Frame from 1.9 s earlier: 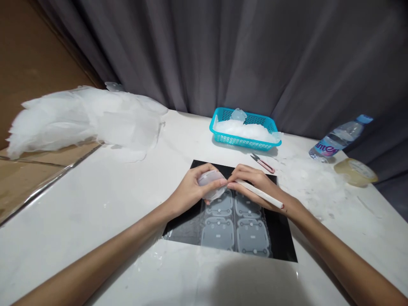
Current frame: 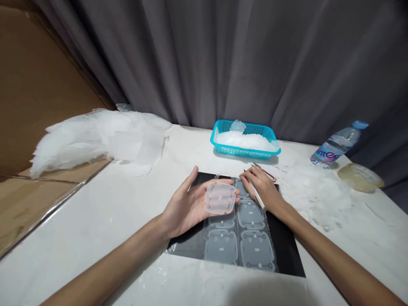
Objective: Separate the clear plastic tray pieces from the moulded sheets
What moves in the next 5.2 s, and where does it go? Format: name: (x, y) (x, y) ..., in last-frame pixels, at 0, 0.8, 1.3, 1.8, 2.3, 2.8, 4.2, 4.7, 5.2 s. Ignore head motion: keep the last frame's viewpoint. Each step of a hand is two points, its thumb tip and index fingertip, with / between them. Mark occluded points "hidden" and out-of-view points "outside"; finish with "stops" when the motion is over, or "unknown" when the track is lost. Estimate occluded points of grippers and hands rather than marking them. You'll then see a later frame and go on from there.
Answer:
white craft knife: (256, 193) (255, 193) (255, 192) (255, 192) (255, 192) (262, 197) (291, 161) (282, 208) (284, 209)
left hand: (199, 166)/(233, 183) (182, 165)/(225, 174) (183, 167)/(219, 166) (190, 170)/(228, 175) (190, 170)/(225, 173) (195, 169)/(226, 171) (230, 227)/(239, 196) (240, 244)/(253, 213) (243, 282)/(257, 234)
right hand: (244, 177)/(240, 180) (244, 177)/(239, 180) (244, 177)/(239, 179) (244, 177)/(239, 179) (243, 177)/(239, 178) (246, 175)/(242, 178) (265, 152)/(262, 163) (258, 199)/(255, 196) (257, 204)/(257, 206)

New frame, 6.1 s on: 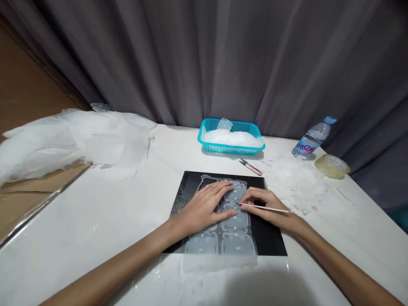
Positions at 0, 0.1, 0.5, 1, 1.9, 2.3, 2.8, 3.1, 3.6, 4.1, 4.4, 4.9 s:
white craft knife: (264, 208) (264, 208) (263, 212) (263, 219) (281, 172) (270, 183) (255, 199) (269, 188) (258, 198) (260, 186) (257, 190) (253, 191)
clear plastic tray piece: (237, 191) (237, 191) (237, 191) (237, 191) (241, 170) (216, 188) (215, 189) (181, 166) (213, 193) (217, 198) (220, 202) (212, 135)
left hand: (238, 215)/(239, 190) (237, 214)/(237, 189) (236, 215)/(232, 189) (236, 215)/(233, 189) (236, 208)/(221, 167) (228, 186)/(221, 188) (228, 188)/(218, 188) (198, 163)/(193, 164) (218, 176)/(226, 185) (211, 171)/(232, 184) (210, 171)/(236, 187) (198, 108)/(217, 120)
right hand: (241, 207)/(242, 208) (241, 207)/(242, 208) (241, 208)/(239, 209) (242, 210)/(239, 211) (249, 168)/(246, 173) (242, 174)/(234, 176) (227, 194)/(227, 196) (239, 177)/(245, 185) (243, 177)/(237, 178) (250, 170)/(245, 168) (247, 173)/(240, 171) (245, 173)/(238, 170)

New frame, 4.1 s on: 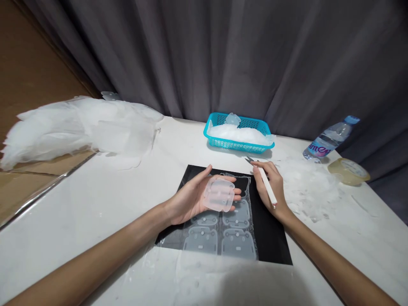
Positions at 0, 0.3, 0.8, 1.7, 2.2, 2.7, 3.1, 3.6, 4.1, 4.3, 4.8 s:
white craft knife: (266, 185) (262, 190) (258, 190) (260, 205) (264, 213) (268, 203) (265, 199) (265, 201) (271, 202) stops
clear plastic tray piece: (219, 194) (222, 199) (215, 129) (226, 187) (232, 188) (233, 181) (229, 180) (231, 177) (240, 175) (241, 175) (244, 176)
left hand: (215, 165)/(237, 181) (213, 165)/(240, 184) (205, 96)/(225, 111) (239, 183)/(229, 183) (242, 186)/(246, 187) (241, 172)/(240, 169) (239, 169)/(238, 168) (236, 168)/(235, 170) (248, 163)/(238, 164) (250, 163)/(240, 163) (249, 172)/(244, 169)
right hand: (256, 167)/(250, 165) (253, 170)/(246, 168) (250, 170)/(243, 166) (240, 184)/(237, 184) (248, 190)/(244, 189) (254, 176)/(248, 178) (252, 173)/(245, 176) (249, 175)/(243, 178) (256, 175)/(252, 177) (258, 175)/(253, 179) (258, 175)/(253, 181)

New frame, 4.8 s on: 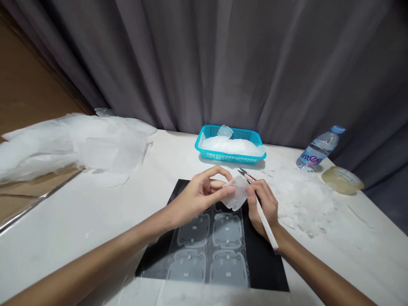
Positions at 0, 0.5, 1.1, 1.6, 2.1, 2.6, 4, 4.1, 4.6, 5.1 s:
white craft knife: (266, 223) (261, 218) (255, 210) (257, 215) (255, 209) (266, 242) (258, 254) (257, 252) (297, 170) (258, 197)
clear plastic tray piece: (235, 192) (238, 194) (217, 166) hidden hidden hidden hidden hidden hidden hidden
clear plastic tray piece: (227, 230) (227, 230) (227, 230) (227, 230) (227, 230) (227, 230) (227, 230) (227, 230) (261, 161) (204, 234)
left hand: (237, 190)/(233, 186) (237, 204)/(246, 197) (216, 162)/(214, 162) (224, 158)/(223, 153) (215, 236)/(217, 188) (215, 214)/(213, 176) (229, 248)/(230, 204) (229, 248)/(229, 201) (229, 247)/(221, 187) (218, 214)/(227, 212)
right hand: (249, 190)/(245, 197) (244, 189)/(239, 193) (244, 185)/(238, 183) (241, 188)/(232, 182) (232, 198)/(232, 193) (237, 231)/(235, 231) (232, 237)/(232, 237) (231, 235)/(229, 232) (275, 160)/(270, 162) (228, 201)/(219, 200)

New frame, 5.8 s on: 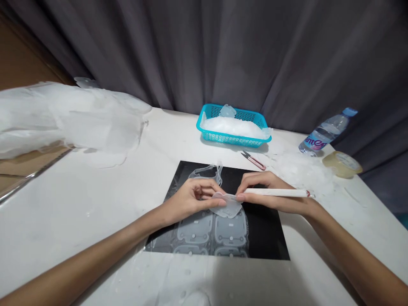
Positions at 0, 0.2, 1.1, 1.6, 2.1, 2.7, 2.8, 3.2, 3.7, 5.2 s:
white craft knife: (275, 192) (276, 192) (272, 191) (270, 190) (271, 187) (255, 138) (252, 166) (232, 210) (228, 217) (232, 222)
clear plastic tray piece: (227, 205) (227, 205) (225, 208) (224, 206) (227, 202) (229, 127) hidden hidden hidden hidden
left hand: (227, 205)/(225, 201) (228, 203)/(225, 199) (228, 197)/(225, 197) (227, 185)/(225, 194) (226, 183)/(228, 192) (199, 220)/(207, 181) (199, 223)/(206, 179) (200, 222)/(209, 182) (200, 224)/(207, 183) (200, 214)/(179, 218)
right hand: (237, 198)/(238, 204) (238, 197)/(240, 203) (232, 191)/(237, 201) (233, 188)/(236, 196) (235, 187)/(237, 196) (235, 127)/(232, 135) (221, 159)/(217, 159) (205, 211)/(204, 210) (202, 214)/(202, 213) (206, 203)/(202, 203)

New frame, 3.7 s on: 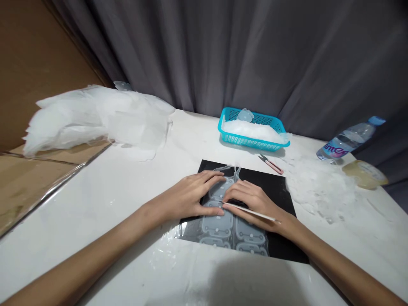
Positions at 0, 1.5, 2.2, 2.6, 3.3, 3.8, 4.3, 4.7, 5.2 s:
white craft knife: (250, 212) (254, 216) (275, 181) (257, 195) (253, 197) (250, 211) (257, 206) (263, 192) (272, 198)
clear plastic tray piece: (221, 190) (219, 189) (225, 183) (215, 181) (213, 178) (213, 180) (213, 181) (210, 199) (213, 194)
left hand: (223, 215)/(228, 179) (223, 207)/(203, 209) (231, 192)/(230, 173) (229, 181)/(221, 178) (226, 169)/(218, 173) (227, 178)/(220, 171) (225, 192)/(222, 175) (218, 213)/(219, 195) (225, 199)/(219, 192)
right hand: (226, 207)/(225, 206) (230, 197)/(225, 197) (242, 179)/(231, 174) (231, 184)/(228, 184) (229, 179)/(230, 186) (226, 191)/(226, 189) (229, 190)/(229, 193) (244, 173)/(245, 180) (252, 172)/(252, 175)

